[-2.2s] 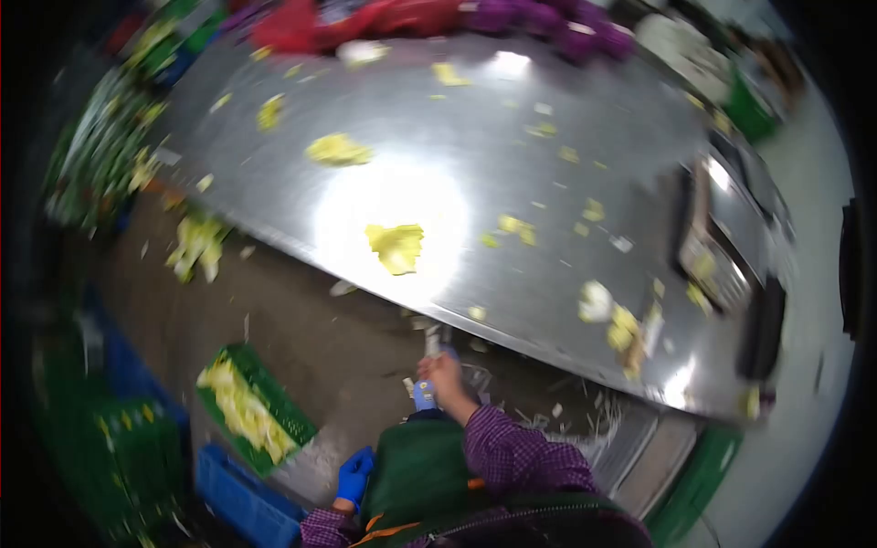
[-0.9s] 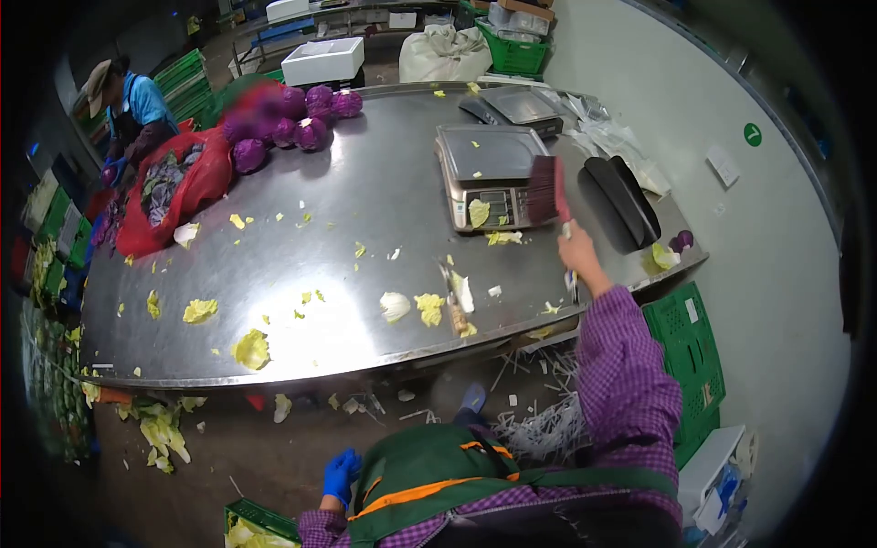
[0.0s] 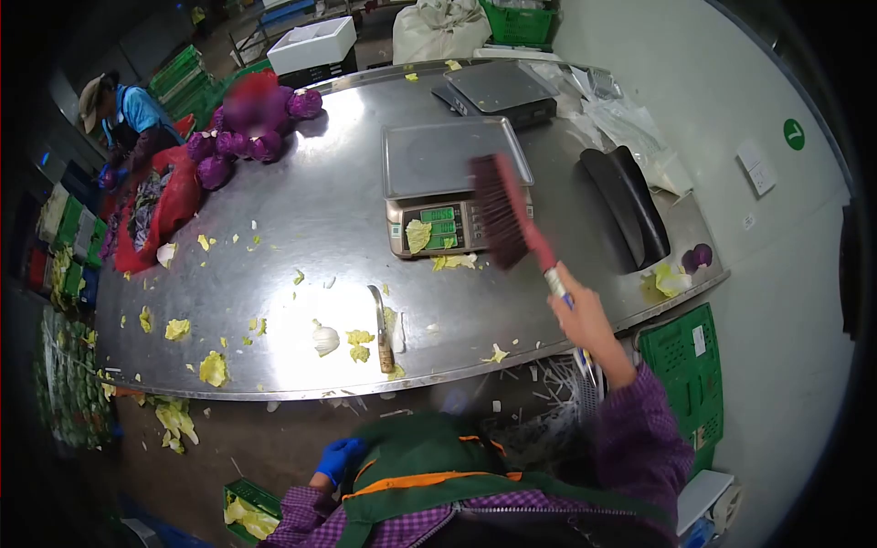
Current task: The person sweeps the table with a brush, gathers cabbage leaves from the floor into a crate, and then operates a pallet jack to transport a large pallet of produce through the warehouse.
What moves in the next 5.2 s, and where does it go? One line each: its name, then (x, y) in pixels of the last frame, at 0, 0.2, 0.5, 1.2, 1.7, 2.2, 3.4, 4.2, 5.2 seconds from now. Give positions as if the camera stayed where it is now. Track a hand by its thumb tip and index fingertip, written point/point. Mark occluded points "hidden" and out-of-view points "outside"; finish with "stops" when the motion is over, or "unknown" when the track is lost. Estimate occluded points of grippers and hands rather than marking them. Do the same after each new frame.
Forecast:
red hand brush: (528, 240) (475, 285) (522, 304) (436, 359) (548, 362) (706, 315) (707, 311) (569, 361) (547, 361)
curved knife with wooden handle: (381, 330) (381, 330) (381, 330) (350, 353) (333, 342) (416, 329) (470, 294) (247, 269) (240, 271)
left hand: (357, 443)/(361, 440) (368, 432)/(374, 431) (368, 405)/(374, 406) (356, 354)/(370, 338) (325, 350)/(327, 327) (403, 340)/(415, 317) (467, 305)/(468, 287) (247, 283)/(247, 270) (238, 283)/(242, 273)
right hand: (555, 299)/(563, 263) (535, 360)/(531, 321) (520, 378)/(539, 349) (474, 432)/(485, 400) (557, 452)/(577, 423) (709, 350)/(714, 338) (725, 336)/(721, 325) (587, 422)/(597, 393) (578, 396)/(585, 371)

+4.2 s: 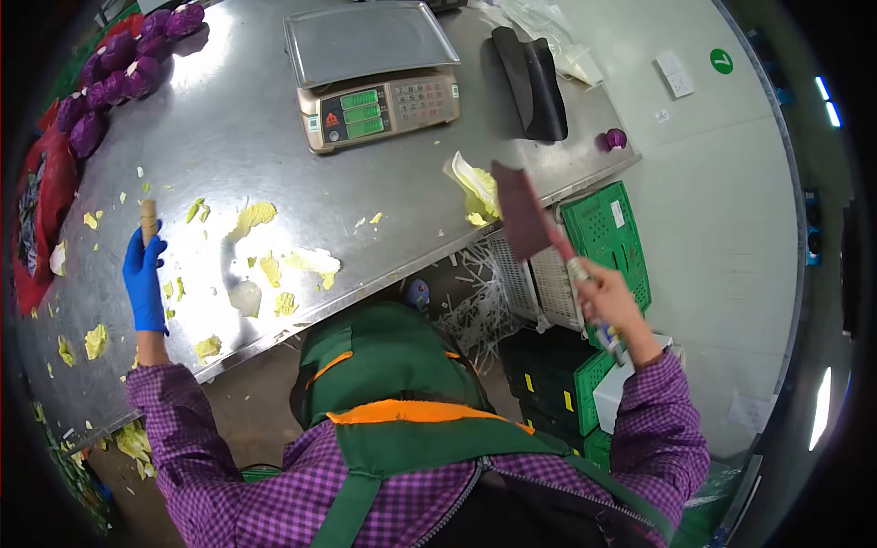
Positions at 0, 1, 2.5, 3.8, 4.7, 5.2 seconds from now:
red hand brush: (544, 230) (542, 228) (461, 193) (492, 70) (229, 167) (409, 1)
curved knife with wooden handle: (148, 222) (139, 231) (238, 246) (439, 166) stops
silver digital scale with green display: (375, 74) (375, 74) (375, 74) (381, 48) (436, 79) (491, 100)
left hand: (153, 238)/(149, 223) (142, 246)/(141, 232) (227, 264)/(222, 233) (324, 40)/(324, 54) (422, 98)/(387, 90) (446, 51)/(458, 32)
right hand: (579, 285)/(576, 258) (592, 256)/(582, 234) (475, 291)/(479, 261) (496, 113)/(502, 102) (314, 233)/(310, 224) (428, 57)/(433, 38)

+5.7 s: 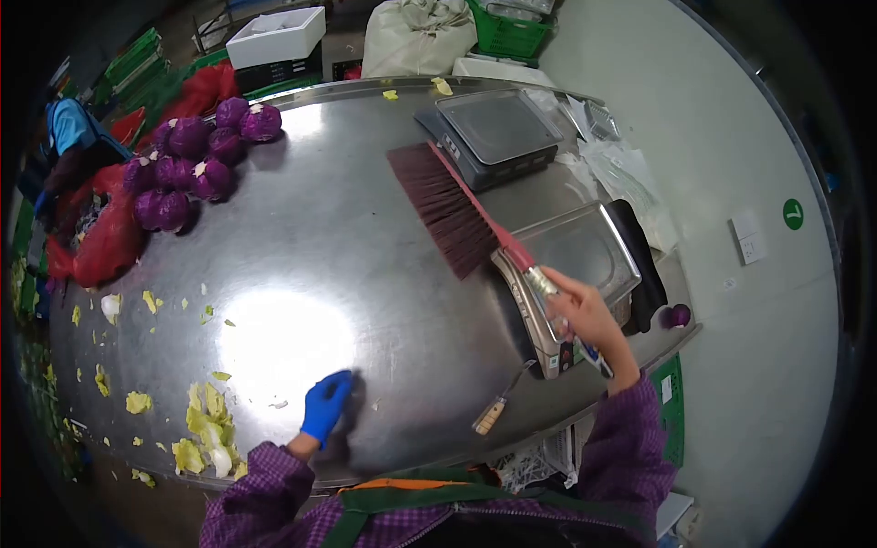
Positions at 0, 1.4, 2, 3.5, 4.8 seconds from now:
red hand brush: (482, 230) (389, 129) (371, 127) (285, 395) (136, 475)
left hand: (348, 382)/(349, 373) (340, 377)/(324, 349) (340, 378)/(325, 351) (306, 495)/(298, 481) outside
right hand: (554, 292)/(548, 262) (433, 131)/(429, 129) (410, 152)/(408, 139) (360, 430)/(347, 406) (161, 498)/(157, 484)

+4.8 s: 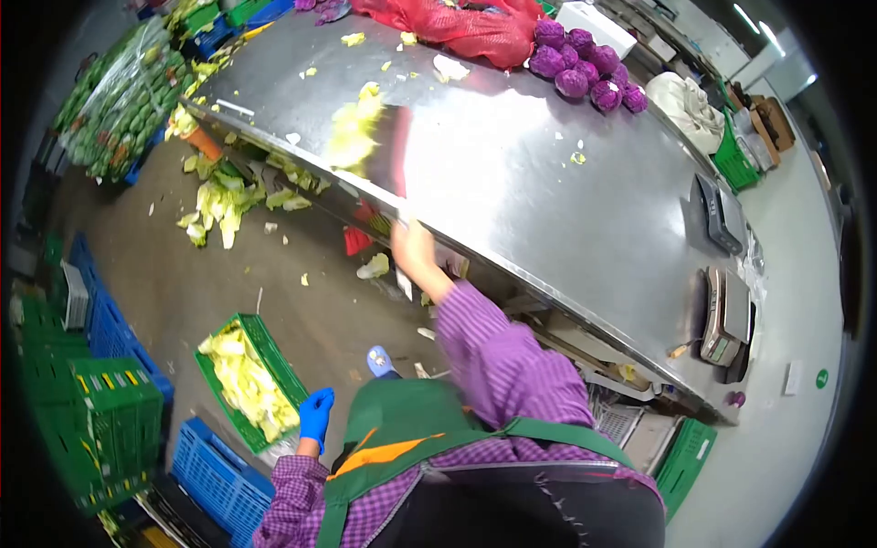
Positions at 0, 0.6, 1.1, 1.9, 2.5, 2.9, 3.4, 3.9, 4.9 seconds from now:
red hand brush: (396, 178) (612, 207) (469, 131) (388, 117) (327, 143) (222, 98) (314, 69) (299, 80) (344, 69)
left hand: (330, 397)/(329, 389) (298, 343)/(298, 338) (301, 240)/(302, 235) (239, 244)/(242, 243) (223, 144)/(215, 126) (206, 105)/(202, 96) (188, 101)/(189, 90) (201, 94)/(200, 81) (198, 91)/(199, 80)
right hand: (404, 225)/(412, 210) (587, 229)/(598, 221) (475, 166)/(483, 153) (373, 138)/(383, 124) (270, 173)/(284, 153) (200, 123)/(213, 105) (248, 90)/(262, 78) (257, 89)/(270, 81) (303, 63)/(317, 58)

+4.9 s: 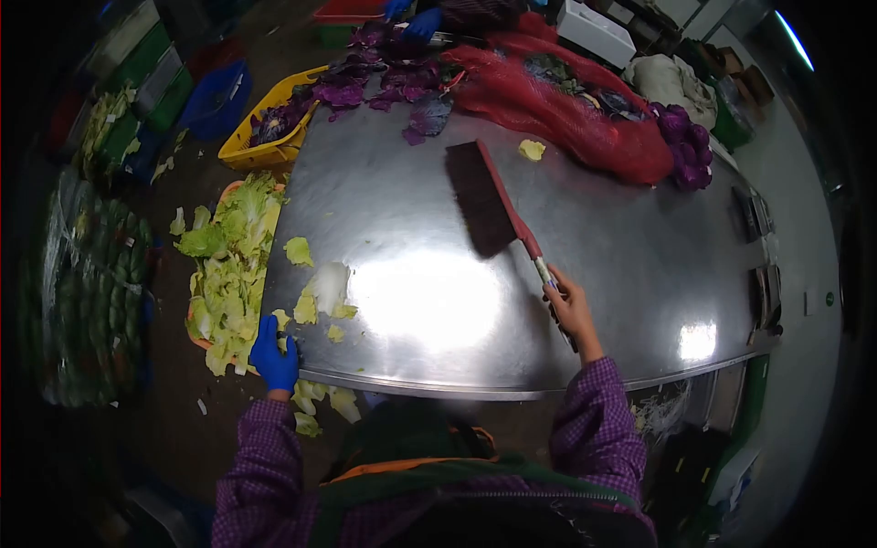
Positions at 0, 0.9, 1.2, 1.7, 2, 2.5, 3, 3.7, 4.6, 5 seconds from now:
red hand brush: (507, 222) (363, 235) (434, 332) (288, 333) (412, 281) (321, 250) (373, 266) (373, 266) hidden hidden
bunch of green cabbage leaves: (322, 403) (322, 403) (322, 403) (322, 403) (322, 403) (322, 403) (322, 403) (322, 403) (322, 403) (354, 340)
left hand: (287, 340)/(272, 319) (267, 361)/(248, 341) (269, 413)/(253, 397) (286, 459)/(269, 443) (305, 502)/(303, 498) (244, 487)/(245, 483) (223, 484)/(223, 479) (246, 425)/(242, 416) (320, 350)/(295, 344) (320, 353)/(312, 346)
right hand: (549, 282)/(551, 261) (386, 329)/(390, 301) (438, 424)/(451, 402) (324, 410)/(322, 386) (391, 403)/(402, 378) (270, 365)/(283, 345) (287, 382)/(298, 368) (352, 402)/(364, 385) (362, 296)/(377, 280) (366, 292)/(372, 278)

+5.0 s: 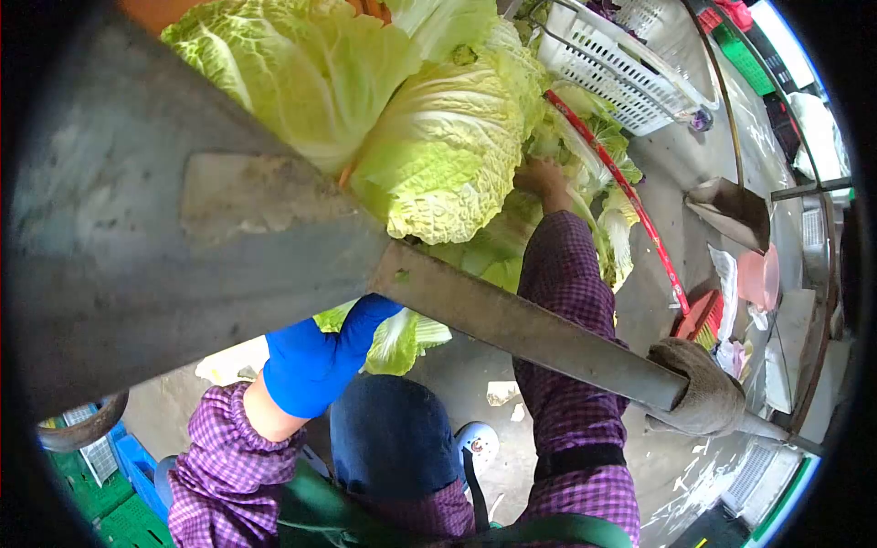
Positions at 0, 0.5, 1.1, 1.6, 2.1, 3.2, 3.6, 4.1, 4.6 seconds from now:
bunch of green cabbage leaves: (445, 274) (430, 313) (383, 319) (405, 329) (414, 338) (398, 361) (382, 411) (170, 474) (201, 26)
left hand: (385, 299)/(358, 253) (350, 367)/(351, 335) (251, 290)/(226, 267) (317, 313)/(289, 283) (326, 275)/(336, 267) (340, 353)/(352, 344) (309, 438)/(334, 440) unknown
right hand: (506, 177)/(524, 156) (476, 280)/(484, 264) (463, 247)/(474, 231) (429, 327)/(443, 297) (347, 325)/(368, 303) (405, 374)/(437, 367) (347, 422)/(363, 396) unknown

